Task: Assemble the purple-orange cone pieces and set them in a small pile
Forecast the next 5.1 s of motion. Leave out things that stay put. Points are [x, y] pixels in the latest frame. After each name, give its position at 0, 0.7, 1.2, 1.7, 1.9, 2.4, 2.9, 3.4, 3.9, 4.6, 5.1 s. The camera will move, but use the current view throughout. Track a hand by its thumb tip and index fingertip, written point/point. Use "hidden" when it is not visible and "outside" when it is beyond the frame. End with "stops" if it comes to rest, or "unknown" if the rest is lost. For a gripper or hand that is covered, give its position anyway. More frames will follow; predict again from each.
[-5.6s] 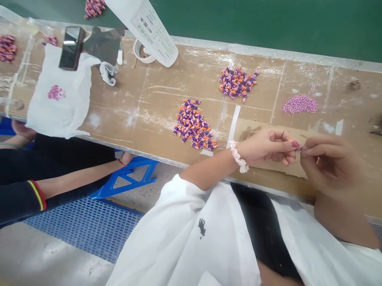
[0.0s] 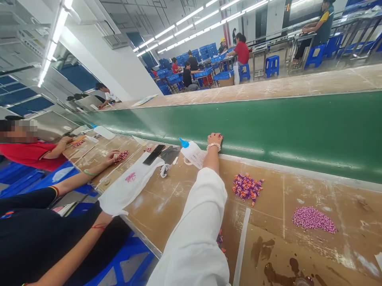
pile of assembled purple-orange cones: [247, 188] [247, 188] [247, 188] [247, 188] [247, 188] [247, 188] [247, 188] [247, 188] [254, 192] [283, 165] [295, 159]
large handful of purple-orange cones: hidden [224, 142] [211, 209] hidden hidden hidden hidden hidden hidden hidden hidden
small handful of purple-orange cones: hidden hidden [235, 149] [235, 149] [235, 149] [227, 166] [217, 186] [207, 208] hidden hidden hidden
left hand: [222, 138]/[219, 136] [226, 134]/[227, 134] [218, 205]/[217, 202] [222, 188]/[224, 181] [240, 163]/[235, 145] [248, 141]/[245, 137] [245, 148]/[243, 144] [210, 205]/[205, 199] [259, 208]/[242, 175] [280, 165]/[279, 159] [287, 155]/[283, 139]

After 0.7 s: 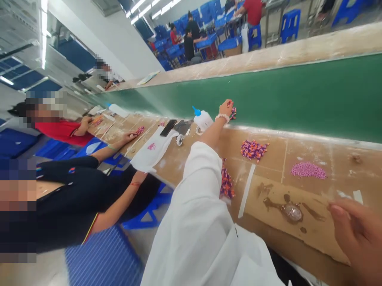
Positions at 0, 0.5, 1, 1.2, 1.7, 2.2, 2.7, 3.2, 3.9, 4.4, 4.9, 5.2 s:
pile of assembled purple-orange cones: [254, 150] [254, 150] [254, 150] [254, 150] [254, 150] [254, 150] [254, 150] [258, 151] [287, 128] [298, 119] [315, 138] [315, 138]
large handful of purple-orange cones: [232, 112] [221, 166] hidden hidden hidden hidden hidden hidden hidden hidden hidden hidden
small handful of purple-orange cones: hidden [242, 114] [242, 114] [242, 114] [234, 130] [226, 145] [218, 162] hidden hidden hidden hidden hidden
left hand: [233, 103]/[235, 104] [226, 163]/[225, 162] [230, 150]/[231, 145] [246, 131]/[242, 115] [255, 111]/[252, 108] [252, 117]/[249, 113] [219, 163]/[215, 160] [260, 166]/[247, 141] [284, 132]/[284, 127] [291, 122]/[290, 107] [244, 137]/[245, 133] [214, 159]/[212, 149]

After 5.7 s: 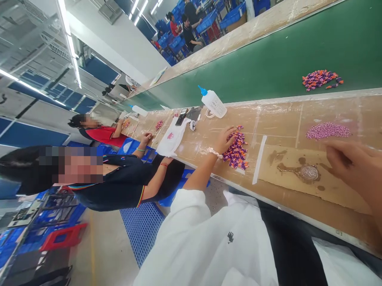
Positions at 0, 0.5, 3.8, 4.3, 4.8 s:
left hand: [237, 136]/[238, 131] [246, 141]/[245, 143] [314, 147]/[321, 151] [314, 155]/[315, 154] [313, 156]/[317, 155]
right hand: [331, 147]/[327, 145] [344, 138]/[341, 134] [320, 155]/[325, 154] [317, 158]/[319, 153] [318, 158]/[321, 158]

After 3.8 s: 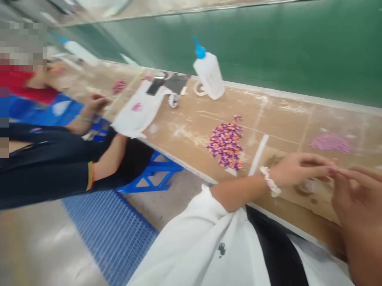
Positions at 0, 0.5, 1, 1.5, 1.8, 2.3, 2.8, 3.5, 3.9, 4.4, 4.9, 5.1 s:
purple-orange cone piece: [334, 169] [342, 168] [342, 171] [318, 143] [314, 144] [321, 155] [334, 172] [329, 171] [285, 138] stops
purple-orange cone piece: hidden hidden hidden hidden hidden hidden hidden hidden hidden hidden [296, 134] [302, 141]
left hand: [341, 169]/[335, 170] [340, 179]/[338, 177] [342, 181]/[342, 180] [316, 150]/[328, 149] [317, 146]/[314, 131] [326, 156]/[323, 150] [340, 173]/[335, 170] [341, 176]/[335, 171] [285, 138]/[284, 134] [244, 127]/[239, 125] [297, 133]/[291, 140] [305, 140]/[299, 145]
right hand: [329, 173]/[339, 174] [332, 178]/[344, 178] [336, 180]/[344, 183] [325, 186]/[331, 187] [313, 188]/[322, 193] [333, 183]/[338, 187] [341, 180]/[344, 181] [333, 180]/[338, 184] [336, 173]/[345, 176] [348, 167]/[352, 170] [327, 156]/[322, 152] [324, 155]/[319, 153]

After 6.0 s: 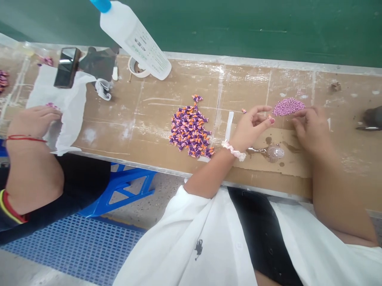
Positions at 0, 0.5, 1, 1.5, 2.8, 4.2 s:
purple-orange cone piece: [271, 118] [273, 120] [288, 135] [292, 136] [284, 124] [294, 138]
left hand: [276, 119]/[273, 112] [279, 120]/[276, 120] [297, 139]/[290, 137] [299, 134]/[292, 138] [287, 124]/[292, 124] [298, 137]/[292, 132]
right hand: [292, 120]/[292, 119] [288, 120]/[289, 122] [290, 137]/[291, 135] [289, 141]/[296, 135] [303, 143]/[311, 131] [296, 146]/[309, 128]

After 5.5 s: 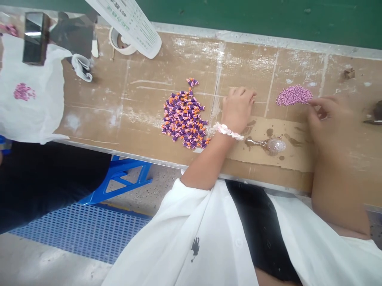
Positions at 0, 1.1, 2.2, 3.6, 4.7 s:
purple-orange cone piece: hidden [270, 104] [293, 126] hidden [249, 103]
left hand: [251, 102]/[257, 97] [269, 109]/[272, 102] [301, 127]/[291, 130] [294, 118]/[294, 119] [198, 86]/[199, 87]
right hand: [309, 109]/[306, 102] [301, 110]/[301, 109] [294, 129]/[294, 127] [300, 133]/[318, 109] [284, 149]/[274, 132]

